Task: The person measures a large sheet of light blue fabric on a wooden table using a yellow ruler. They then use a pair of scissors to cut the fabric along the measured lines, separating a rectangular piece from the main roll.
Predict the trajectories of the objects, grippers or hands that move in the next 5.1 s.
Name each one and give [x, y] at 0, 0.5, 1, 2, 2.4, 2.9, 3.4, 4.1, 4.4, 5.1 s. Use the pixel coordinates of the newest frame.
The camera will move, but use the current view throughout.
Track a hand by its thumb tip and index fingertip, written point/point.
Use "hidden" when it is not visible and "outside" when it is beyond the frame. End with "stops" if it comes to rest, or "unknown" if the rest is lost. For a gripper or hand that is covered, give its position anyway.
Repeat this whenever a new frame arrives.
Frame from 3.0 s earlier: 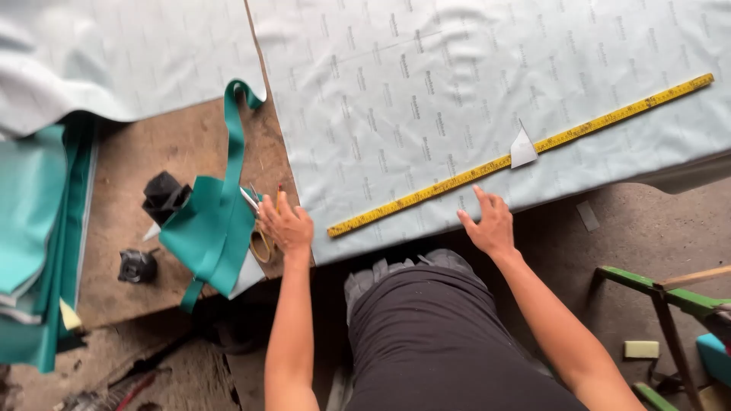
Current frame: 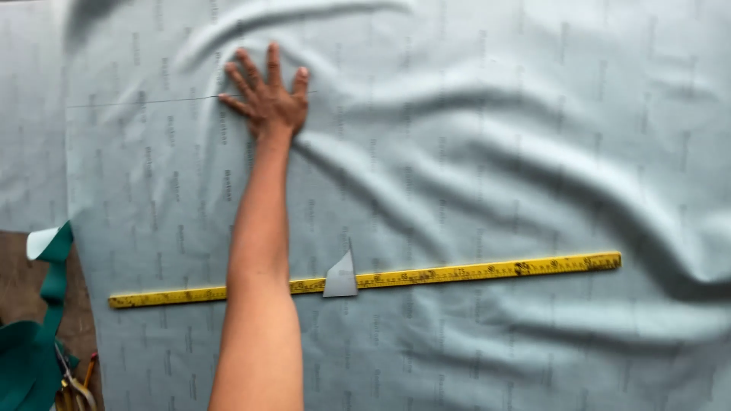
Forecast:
yellow ruler: [368, 281] [368, 281] [328, 344] [361, 370] [358, 383] outside outside outside outside outside
large light blue fabric sheet: [411, 183] [368, 207] [346, 276] stops
left hand: [303, 71]/[271, 44] [318, 200]/[307, 176] [297, 365]/[294, 343] outside outside [106, 408]/[96, 393] outside/[106, 409] [109, 399]/[91, 397] [103, 400]/[89, 398] [102, 402]/[88, 399]

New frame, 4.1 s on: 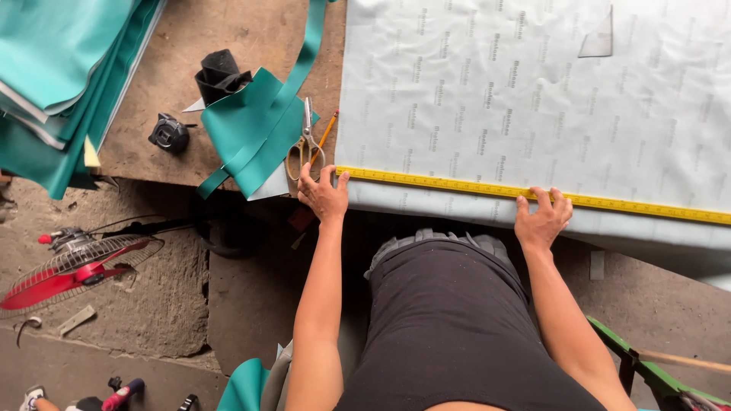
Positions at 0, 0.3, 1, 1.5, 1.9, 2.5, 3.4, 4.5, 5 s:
gold-handled scissors: [306, 139] [306, 139] [306, 139] [306, 139] [306, 138] [304, 138] [419, 323] [406, 317] [369, 304]
large light blue fabric sheet: [537, 97] [537, 97] [537, 97] [537, 97] [537, 97] [537, 97] [537, 97] [559, 225] [509, 246]
left hand: [348, 175]/[333, 170] [345, 173]/[332, 170] [347, 173]/[333, 169] [326, 178]/[311, 173] [311, 168]/[291, 161] [302, 166]/[294, 161] [430, 337]/[422, 344] [416, 342]/[406, 332] [380, 330]/[374, 314]
right hand: [520, 198]/[532, 191] [519, 195]/[530, 187] [520, 194]/[531, 186] [537, 195]/[547, 187] [542, 225]/[551, 221] [518, 295]/[521, 297] [590, 252]/[588, 253] [452, 261]/[446, 261] [439, 262]/[436, 264]

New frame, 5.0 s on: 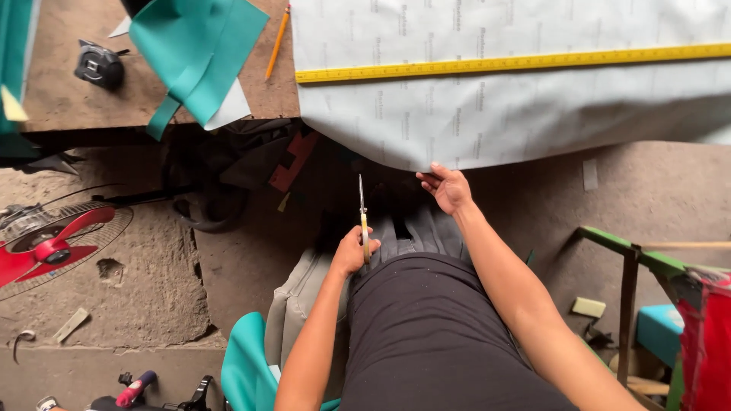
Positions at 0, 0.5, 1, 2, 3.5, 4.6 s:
gold-handled scissors: [363, 220] [410, 219] [421, 203] [423, 200] [424, 192] [422, 171]
large light blue fabric sheet: [508, 69] [492, 105] [498, 105] [491, 106] [492, 107] [499, 92]
left hand: [379, 246]/[371, 234] [427, 247]/[416, 233] [433, 233]/[424, 221] [434, 231]/[431, 215] [436, 222]/[432, 209] [436, 202]/[433, 197]

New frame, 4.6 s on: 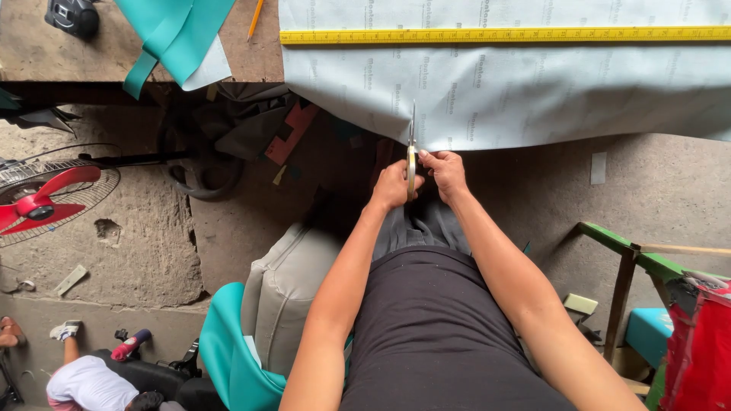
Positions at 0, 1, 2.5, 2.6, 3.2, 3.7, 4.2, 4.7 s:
gold-handled scissors: [411, 148] [408, 155] [403, 236] [405, 231] [475, 215] [507, 202] [529, 191] [529, 187]
large light blue fabric sheet: [503, 66] [549, 11] [582, 17] [584, 12] [581, 67] [573, 97] [571, 101] [588, 89]
left hand: [424, 183]/[421, 178] [419, 189]/[414, 177] [424, 256]/[408, 250] [426, 253]/[410, 246] [478, 244]/[467, 231] [516, 237]/[502, 225] [545, 225]/[531, 209] [541, 220]/[530, 206]
right hand: [417, 150]/[421, 156] [482, 128]/[480, 127] [543, 138]/[540, 142] [542, 138]/[539, 142] [538, 144]/[540, 150] stops

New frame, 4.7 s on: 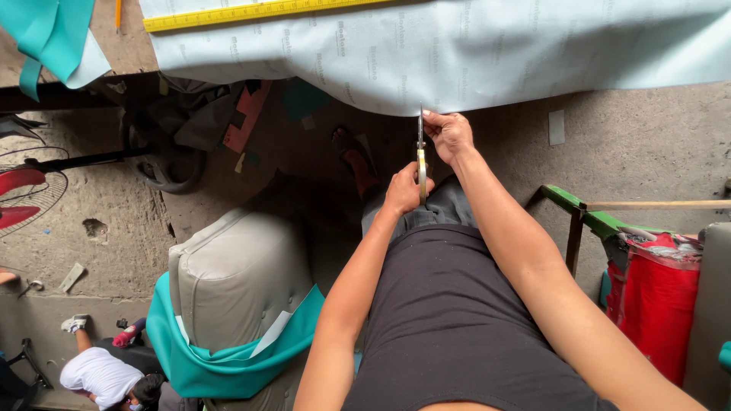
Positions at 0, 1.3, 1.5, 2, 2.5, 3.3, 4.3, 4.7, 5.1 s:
yellow ruler: [274, 9] [274, 9] [274, 9] [274, 9] [274, 9] [274, 9] outside outside outside
gold-handled scissors: [421, 153] [421, 151] [422, 151] [420, 149] [397, 185] [339, 136] [233, 22] outside outside
large light blue fabric sheet: [445, 46] [438, 44] [440, 41] [437, 34] outside outside stops
left hand: [432, 185]/[428, 172] [434, 184]/[431, 168] [433, 184]/[431, 167] [434, 185]/[430, 170] [413, 214]/[406, 200] [365, 144]/[361, 149] [229, 23]/[214, 15] [207, 6]/[194, 6] outside
right hand: [419, 110]/[430, 111] [421, 115]/[429, 114] [421, 115]/[430, 115] [420, 114]/[430, 115] [495, 80]/[502, 78] [489, 168]/[492, 167] [337, 16]/outside [379, 8]/outside [340, 34]/[360, 61]

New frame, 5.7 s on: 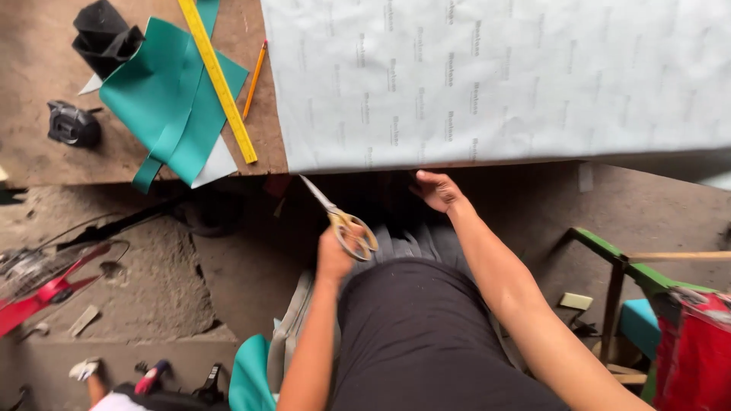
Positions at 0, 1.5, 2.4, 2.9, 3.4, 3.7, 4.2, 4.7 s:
gold-handled scissors: [339, 218] [420, 211] [422, 211] [419, 199] [417, 187] stops
large light blue fabric sheet: [503, 74] [496, 129] [494, 122] [497, 117] [506, 100] [501, 60] [504, 89] [505, 102]
left hand: [360, 225]/[360, 232] [444, 250]/[432, 231] [434, 248]/[438, 232] [431, 237]/[431, 221] [433, 222]/[431, 210] [439, 223]/[433, 211] [444, 221]/[431, 212] [437, 220]/[435, 206]
right hand: [418, 173]/[411, 166] [427, 203]/[430, 202] [428, 201]/[422, 192] [428, 202]/[431, 212] [427, 199]/[430, 215] [429, 188]/[428, 200] [430, 187]/[425, 210] [433, 192]/[423, 202]

